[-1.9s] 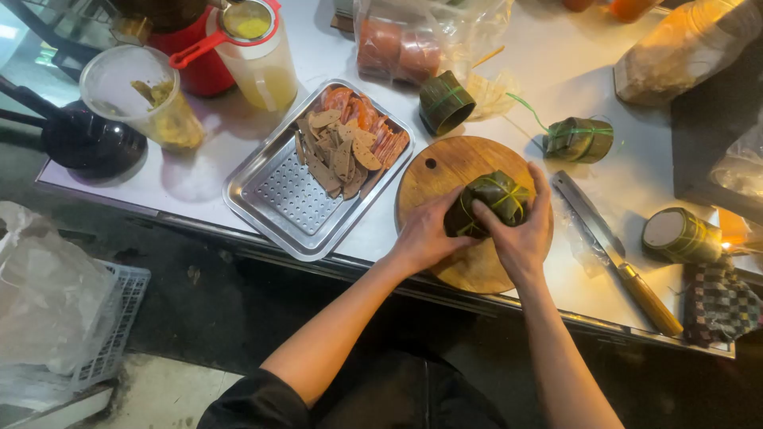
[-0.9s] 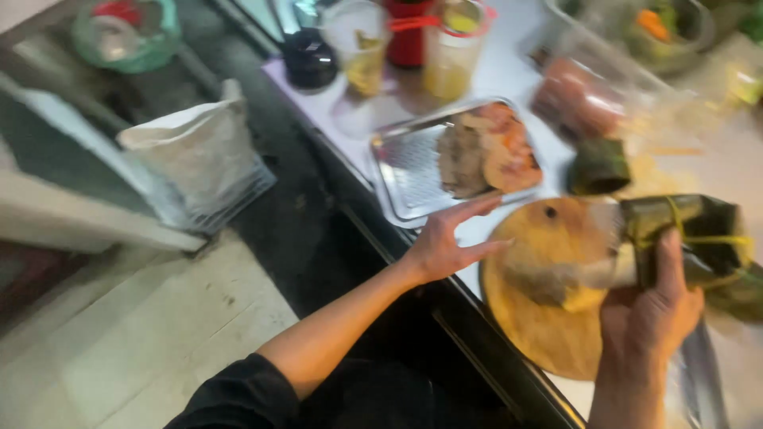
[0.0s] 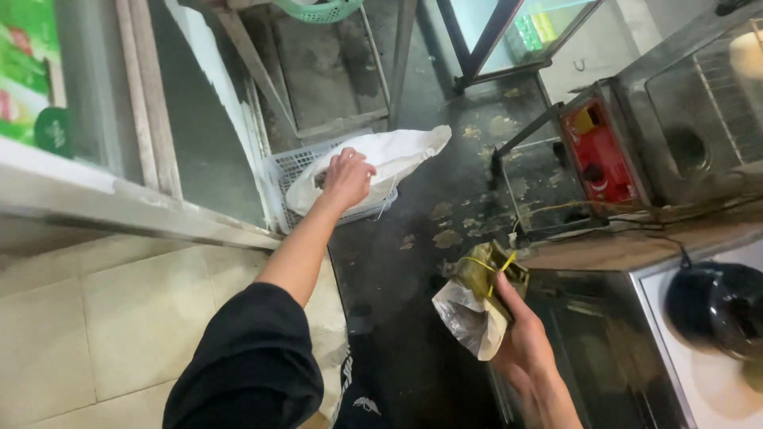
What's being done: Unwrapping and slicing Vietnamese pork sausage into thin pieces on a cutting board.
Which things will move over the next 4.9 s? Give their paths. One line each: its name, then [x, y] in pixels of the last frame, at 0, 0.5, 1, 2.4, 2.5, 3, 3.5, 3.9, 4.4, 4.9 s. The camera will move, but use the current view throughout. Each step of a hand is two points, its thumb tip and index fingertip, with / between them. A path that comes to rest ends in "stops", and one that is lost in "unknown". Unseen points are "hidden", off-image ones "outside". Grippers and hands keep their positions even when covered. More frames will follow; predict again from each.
banana leaf wrapper with yellow string: [479, 296] [452, 232] [417, 193] hidden hidden hidden hidden hidden hidden hidden
white woven trash sack: [370, 164] [399, 179] [433, 214] outside stops
left hand: [367, 180]/[373, 176] [369, 180]/[382, 144] [368, 201]/[393, 161] outside outside outside outside outside outside outside
right hand: [503, 275]/[474, 270] [476, 211]/[449, 211] [448, 197]/[429, 208] outside outside outside outside outside outside outside

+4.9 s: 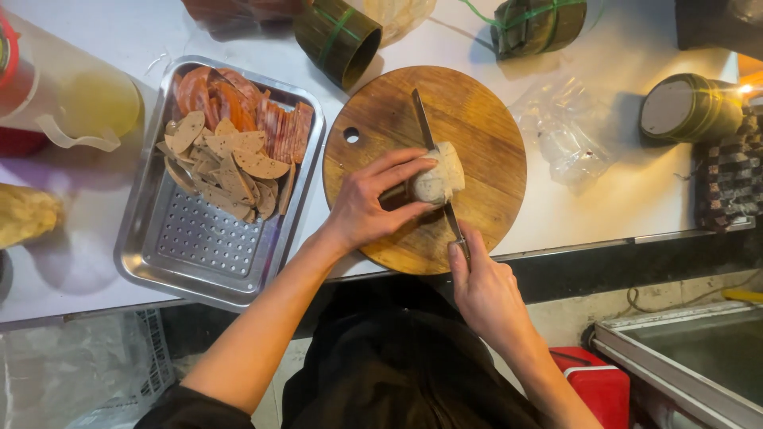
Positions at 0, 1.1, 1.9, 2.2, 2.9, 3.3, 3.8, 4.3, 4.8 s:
wooden-handled kitchen knife: [447, 205] [451, 221] [447, 247] [436, 227] [462, 162] [522, 173] [471, 194] [444, 248] [456, 259]
pale pork sausage: [432, 176] [412, 185] [417, 190] [413, 189] [425, 200] [419, 176] [407, 209] [396, 201] [398, 203]
thick pork sausage slab: hidden hidden [439, 181] [439, 181] [466, 113] [440, 80] stops
left hand: [426, 209]/[430, 162] [417, 219]/[421, 175] [413, 223]/[416, 182] [411, 222]/[414, 182] [471, 137]/[471, 124] [430, 212]/[422, 137] [420, 236]/[403, 180] [401, 224]/[396, 196] [402, 221]/[394, 191]
right hand: [456, 248]/[464, 221] [458, 280]/[469, 242] [452, 298]/[463, 268] [441, 272]/[451, 248] [468, 176]/[450, 180] [528, 215]/[507, 197] [492, 254]/[487, 207] [461, 293]/[464, 248] [475, 305]/[477, 263]

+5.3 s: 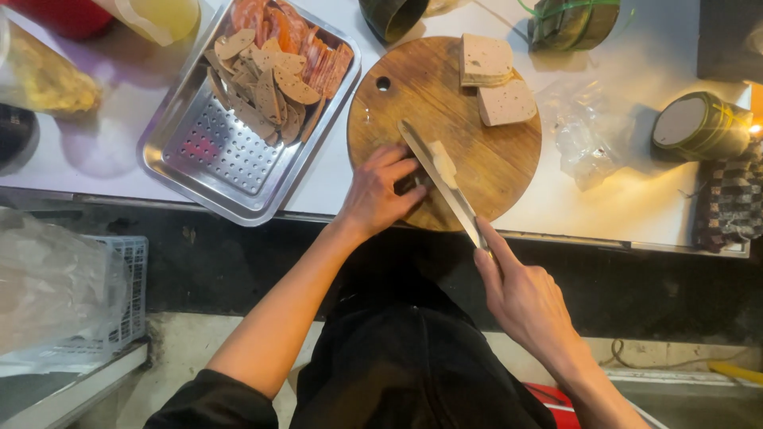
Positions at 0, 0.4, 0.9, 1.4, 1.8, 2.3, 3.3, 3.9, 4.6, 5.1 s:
wooden-handled kitchen knife: [463, 212] [467, 218] [469, 232] [444, 187] [470, 226] [464, 223] [448, 198] [467, 231] [468, 234] [454, 186]
left hand: [423, 191]/[420, 164] [423, 191]/[420, 162] [422, 194]/[418, 171] [421, 193]/[418, 164] [418, 190]/[411, 168] stops
right hand: [478, 254]/[482, 216] [481, 260]/[486, 227] [485, 276]/[491, 236] [467, 225]/[467, 193] [488, 270]/[489, 232] [483, 265]/[484, 224] [476, 240]/[470, 208] [492, 270]/[488, 233] [491, 272]/[486, 235] [478, 220]/[468, 198]

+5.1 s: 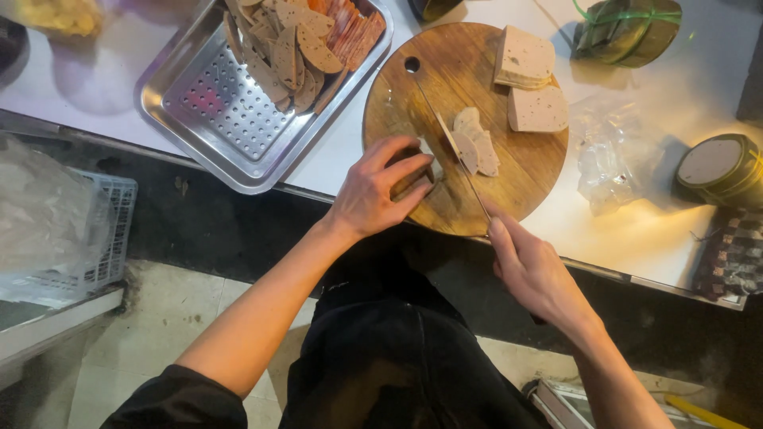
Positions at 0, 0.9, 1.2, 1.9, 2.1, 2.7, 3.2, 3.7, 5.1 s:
wooden-handled kitchen knife: [472, 186] [467, 214] [450, 192] [485, 213] [482, 230] [507, 222] [515, 218] [415, 176] [568, 175]
pale pork sausage: [426, 164] [426, 166] [426, 165] [464, 153] [462, 145] [468, 136] [470, 128] [359, 80] [230, 48]
pork sausage slab: [538, 110] [538, 110] [538, 110] [538, 110] [538, 110] [538, 110] [538, 110] [538, 110] [522, 136]
left hand: [425, 190]/[425, 159] [424, 191]/[420, 162] [423, 188]/[419, 158] [453, 157]/[469, 159] [445, 145]/[448, 135] [506, 145]/[468, 89] [493, 129]/[457, 82] [377, 71]/[348, 30] [494, 154]/[510, 121]
right hand: [491, 226]/[483, 201] [484, 251]/[482, 229] [477, 223]/[459, 211] [487, 267]/[508, 223] [497, 297]/[508, 248] [517, 252]/[501, 234] [526, 244]/[515, 228] [433, 196]/[412, 190] [582, 212]/[559, 195]

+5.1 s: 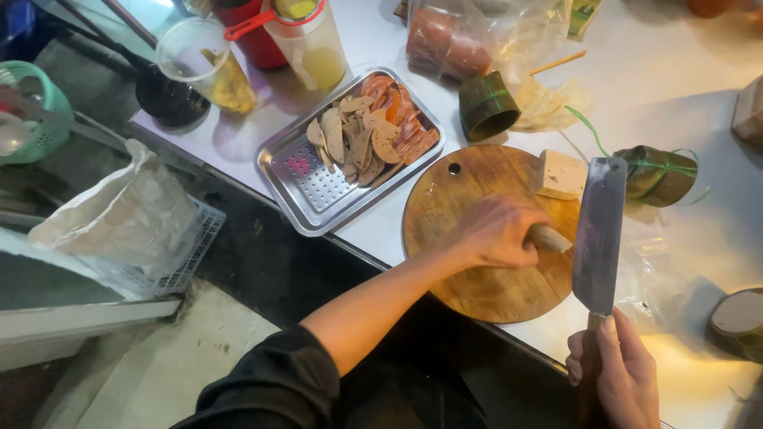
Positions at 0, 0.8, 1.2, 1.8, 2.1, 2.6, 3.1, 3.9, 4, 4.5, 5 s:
wooden-handled kitchen knife: [596, 284] [502, 301] [499, 308] [498, 289] [504, 327] [500, 306] [491, 264] [490, 274] [496, 297] [487, 268] [496, 305]
pork sausage slab: [547, 238] [474, 256] [474, 256] [473, 259] [473, 261] [470, 253] [470, 249] [468, 251] [469, 251] [468, 252] [464, 254]
left hand: [527, 250]/[545, 226] [473, 269]/[484, 242] [479, 268]/[483, 245] [476, 272]/[481, 242] [474, 271]/[480, 248] [471, 269]/[473, 246] [470, 272]/[475, 247] [468, 269]/[471, 249] [465, 269]/[468, 248] [466, 270]/[469, 249] [462, 269]/[460, 252]
right hand: [605, 320]/[588, 300] [501, 353]/[522, 321] [498, 357]/[516, 326] [502, 330]/[520, 303] [508, 378]/[523, 343] [502, 355]/[518, 326] [502, 310]/[511, 286] [501, 317]/[510, 290] [504, 345]/[513, 313] [498, 313]/[507, 285] [503, 354]/[515, 321]

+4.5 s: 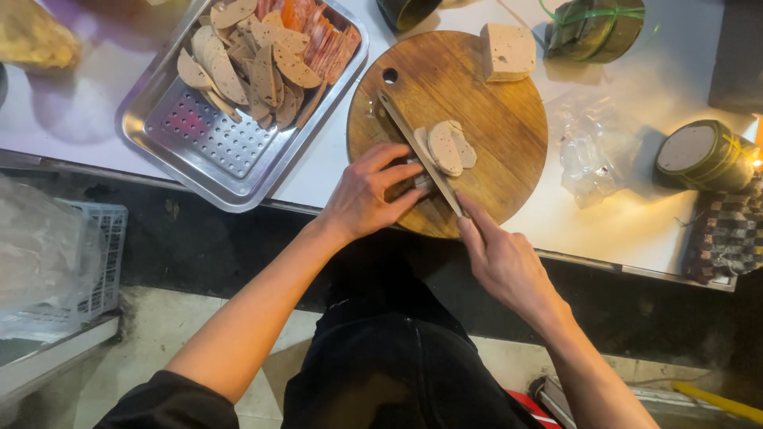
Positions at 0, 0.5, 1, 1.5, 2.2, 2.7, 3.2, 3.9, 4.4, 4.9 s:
wooden-handled kitchen knife: [441, 184] [459, 220] [465, 230] [439, 189] [432, 183] [463, 240] [453, 199] [456, 226] [457, 198] [462, 208]
pork sausage slab: [421, 173] [415, 175] [414, 172] [413, 175] [413, 179] [410, 182] [409, 171] [412, 173] [409, 170] [436, 160]
left hand: [420, 192]/[417, 168] [415, 192]/[408, 173] [412, 191]/[408, 170] [413, 197]/[411, 169] [413, 201]/[409, 175] [409, 196]/[404, 170] [409, 197]/[406, 167] [410, 198]/[406, 168] [412, 191]/[408, 160] [431, 169]/[442, 163]
right hand: [465, 229]/[465, 196] [479, 268]/[481, 230] [485, 276]/[487, 235] [464, 229]/[462, 196] [458, 222]/[453, 195] [486, 284]/[483, 248] [476, 234]/[461, 227] [474, 261]/[465, 238] [474, 229]/[456, 212] [464, 257]/[484, 214]

